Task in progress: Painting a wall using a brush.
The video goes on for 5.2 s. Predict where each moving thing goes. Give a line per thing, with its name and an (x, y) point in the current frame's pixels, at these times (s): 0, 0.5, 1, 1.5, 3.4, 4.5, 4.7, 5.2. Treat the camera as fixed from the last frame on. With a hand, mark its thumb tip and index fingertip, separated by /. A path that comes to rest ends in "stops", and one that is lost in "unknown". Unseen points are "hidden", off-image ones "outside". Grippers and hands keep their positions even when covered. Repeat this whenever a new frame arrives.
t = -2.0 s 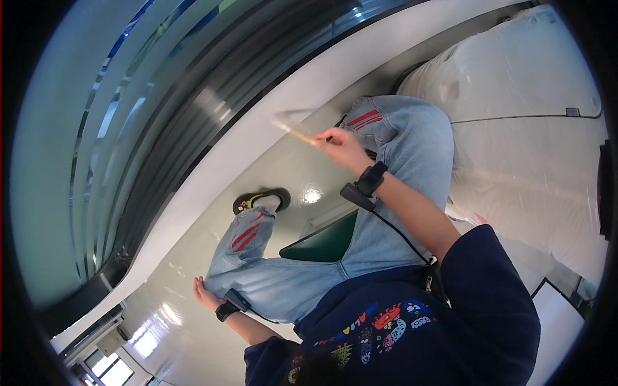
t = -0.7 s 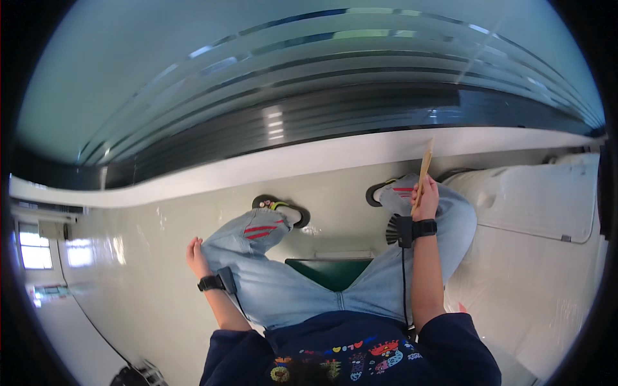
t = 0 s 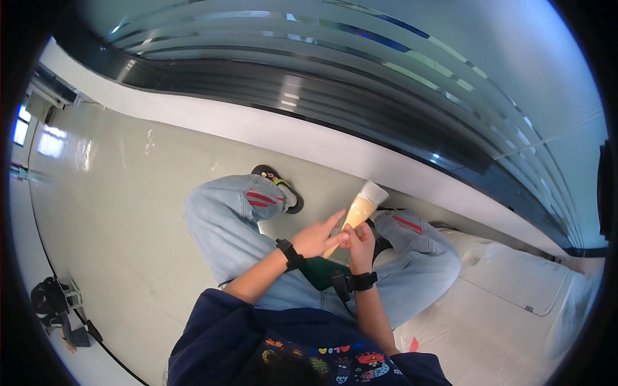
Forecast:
wooden paintbrush with white bristles: (355, 216) (290, 171) (277, 163) (224, 142) (216, 129) (155, 20) hidden outside
left hand: (343, 237)/(343, 207) (279, 187)/(281, 166) (262, 178)/(269, 159) (228, 165)/(223, 149) (213, 148)/(209, 138) (129, 77)/(126, 45) unknown
right hand: (349, 223)/(350, 219) (385, 223)/(380, 219) (469, 249)/(467, 240) (477, 253)/(476, 244) (482, 252)/(480, 242) (446, 201)/(440, 196) (419, 203)/(414, 200) (423, 200)/(419, 197)

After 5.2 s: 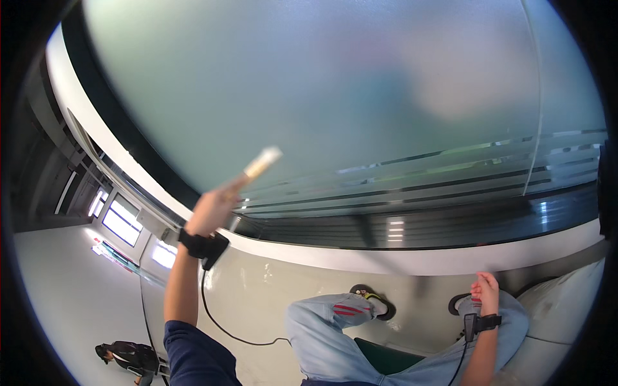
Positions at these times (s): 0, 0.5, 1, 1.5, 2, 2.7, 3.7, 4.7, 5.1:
wooden paintbrush with white bristles: (249, 174) (259, 156) (289, 195) (284, 181) (272, 183) (219, 133) (228, 160) (306, 229) (263, 182)
left hand: (234, 191)/(238, 173) (241, 177)/(247, 161) (268, 204)/(281, 189) (269, 201)/(277, 178) (258, 201)/(265, 186) (217, 158)/(215, 140) (229, 180)/(229, 167) (301, 243)/(302, 231) (261, 205)/(257, 187)

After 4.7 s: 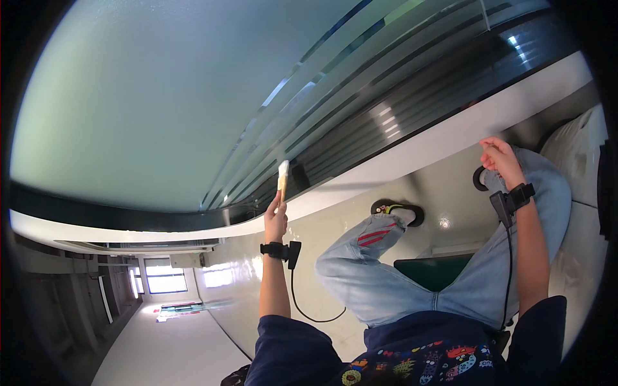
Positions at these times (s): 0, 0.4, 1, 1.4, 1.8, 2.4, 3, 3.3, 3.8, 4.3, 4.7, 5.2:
wooden paintbrush with white bristles: (282, 185) (206, 174) (245, 174) (260, 168) (310, 161) (268, 190) (311, 165) (275, 194) (431, 159) (474, 134) (494, 82) (424, 103)
left hand: (285, 202)/(280, 190) (217, 196)/(205, 181) (250, 194)/(242, 179) (266, 184)/(260, 171) (305, 176)/(307, 160) (264, 198)/(273, 204) (305, 182)/(308, 166) (269, 202)/(279, 220) (423, 190)/(423, 166) (337, 192)/(330, 181) (307, 202)/(294, 190) (308, 202)/(293, 191)
right hand: (486, 142)/(481, 143) (485, 143)/(480, 143) (485, 142)/(480, 142) (483, 142)/(478, 142) (485, 141)/(480, 142) (484, 139)/(480, 140) (485, 141)/(480, 141) (487, 142)/(482, 141) (431, 194)/(425, 177) (480, 152)/(474, 133) (503, 94)/(496, 73) (437, 124)/(434, 102)

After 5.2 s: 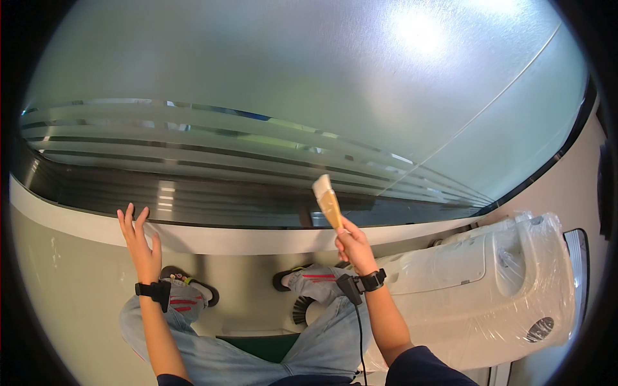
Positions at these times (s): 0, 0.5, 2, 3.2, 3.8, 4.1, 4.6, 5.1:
wooden paintbrush with white bristles: (332, 211) (388, 210) (368, 210) (373, 213) (333, 216) (352, 209) (378, 210) (385, 195)
left hand: (149, 232)/(145, 208) (150, 234)/(146, 209) (126, 211)/(127, 203) (155, 216)/(142, 219) (155, 217)/(141, 220) (155, 221)/(140, 221) (147, 230)/(145, 221) (145, 228)/(143, 220)
right hand: (340, 228)/(335, 214) (392, 218)/(388, 210) (376, 216)/(367, 204) (378, 218)/(372, 209) (340, 224)/(333, 209) (358, 218)/(353, 208) (381, 213)/(376, 203) (393, 200)/(384, 195)

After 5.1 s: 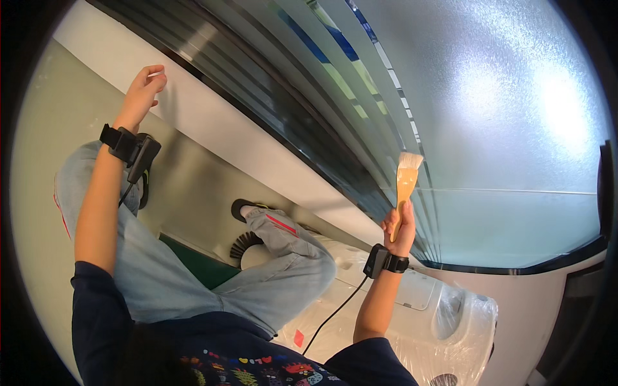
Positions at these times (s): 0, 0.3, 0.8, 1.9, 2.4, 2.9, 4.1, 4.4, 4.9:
wooden paintbrush with white bristles: (404, 192) (426, 206) (402, 199) (329, 186) (365, 222) (313, 175) (303, 164) (372, 234) (371, 229)
left hand: (163, 73)/(163, 65) (162, 71)/(162, 65) (161, 73)/(160, 66) (184, 101)/(180, 100) (197, 108)/(192, 112) (246, 105)/(234, 124) (247, 107)/(227, 124) stops
right hand: (409, 201)/(402, 191) (429, 213)/(424, 207) (406, 207)/(399, 199) (330, 196)/(329, 183) (350, 233)/(362, 223) (320, 211)/(324, 197) (312, 201)/(308, 191) (353, 226)/(353, 219) (367, 227)/(367, 224)

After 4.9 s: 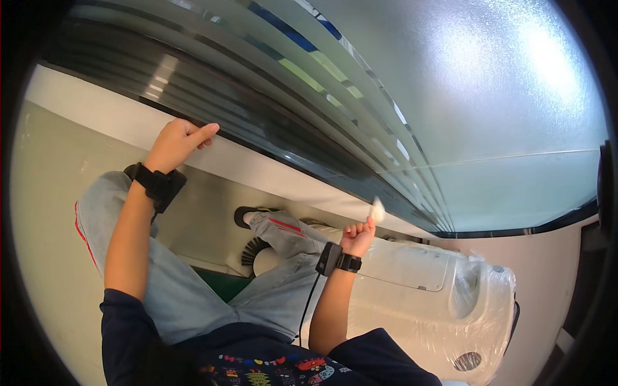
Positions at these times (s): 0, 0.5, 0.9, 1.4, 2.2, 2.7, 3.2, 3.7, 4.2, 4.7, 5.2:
wooden paintbrush with white bristles: (373, 218) (349, 190) (375, 227) (314, 185) (390, 221) (282, 175) (362, 210) (451, 172) (474, 184) (423, 194) (421, 192)
right hand: (368, 217)/(368, 213) (352, 218)/(350, 216) (362, 230)/(359, 225) (319, 220)/(310, 210) (385, 226)/(384, 220) (288, 216)/(283, 235) (366, 227)/(351, 241) (452, 205)/(433, 223) (485, 209)/(474, 228) (443, 212)/(438, 233) (435, 209)/(431, 231)

